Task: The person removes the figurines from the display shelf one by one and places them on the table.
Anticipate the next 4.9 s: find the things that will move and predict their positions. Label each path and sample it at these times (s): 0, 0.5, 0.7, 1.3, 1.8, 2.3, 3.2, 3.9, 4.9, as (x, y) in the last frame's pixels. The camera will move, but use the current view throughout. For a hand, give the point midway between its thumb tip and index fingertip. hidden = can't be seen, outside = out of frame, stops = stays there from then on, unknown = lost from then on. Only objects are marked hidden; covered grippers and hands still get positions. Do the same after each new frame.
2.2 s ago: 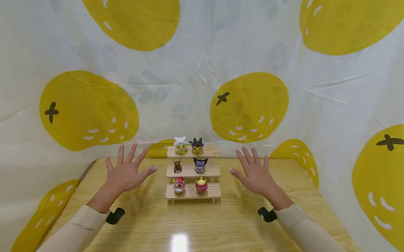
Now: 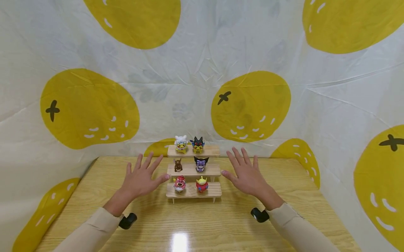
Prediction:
left hand: (168, 166) (171, 167) (172, 167) (173, 167) stops

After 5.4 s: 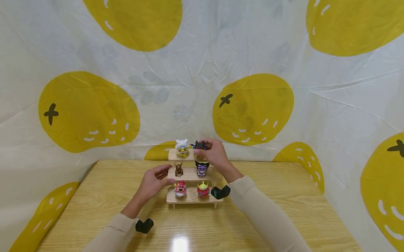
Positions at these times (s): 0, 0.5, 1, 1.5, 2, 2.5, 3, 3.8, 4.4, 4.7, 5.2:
yellow figurine with black eared hood: (199, 148) (201, 148) (203, 148) (207, 148) (210, 149) (214, 149) (219, 148) (228, 149) (233, 150) (236, 151) (240, 153)
right hand: (199, 148) (200, 148) (202, 147) (206, 147) (210, 148) (214, 148) (219, 147) (228, 148) (234, 149) (236, 151) (241, 152)

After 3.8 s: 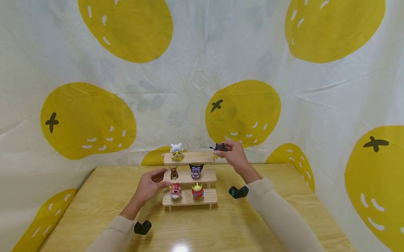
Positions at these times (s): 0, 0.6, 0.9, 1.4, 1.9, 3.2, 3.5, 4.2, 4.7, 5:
yellow figurine with black eared hood: (220, 150) (225, 151) (228, 153) (232, 154) (235, 156) (242, 160) (244, 161) (246, 163) (248, 164) (248, 166)
right hand: (220, 150) (226, 151) (228, 153) (233, 154) (236, 155) (243, 160) (245, 161) (247, 162) (249, 164) (249, 165)

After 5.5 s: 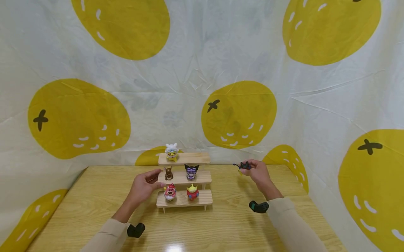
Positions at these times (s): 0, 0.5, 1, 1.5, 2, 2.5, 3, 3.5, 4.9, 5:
yellow figurine with black eared hood: (244, 168) (244, 169) (245, 171) (246, 173) (246, 173) (246, 174) (247, 175) stops
right hand: (245, 167) (246, 169) (246, 170) (247, 172) (247, 173) (248, 173) (248, 175) stops

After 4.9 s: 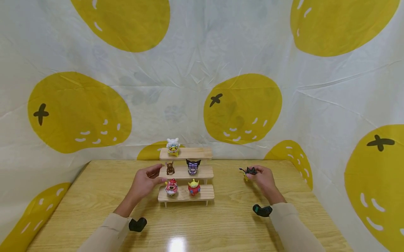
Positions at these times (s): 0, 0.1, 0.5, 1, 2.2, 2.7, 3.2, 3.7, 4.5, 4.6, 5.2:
right hand: (252, 173) (252, 173) (251, 173) (251, 174) (250, 175) (249, 176) (250, 176) (252, 172) (253, 167) (252, 166) (251, 164)

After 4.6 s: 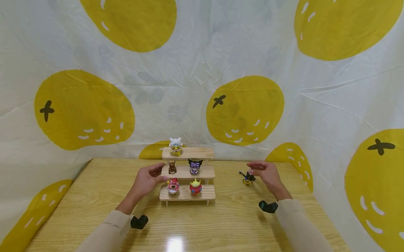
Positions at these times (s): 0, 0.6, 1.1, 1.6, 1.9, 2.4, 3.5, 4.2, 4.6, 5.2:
right hand: (253, 168) (252, 165) (248, 164) (246, 162) (244, 161) (241, 160) (236, 158) (233, 157) (231, 156) (227, 153)

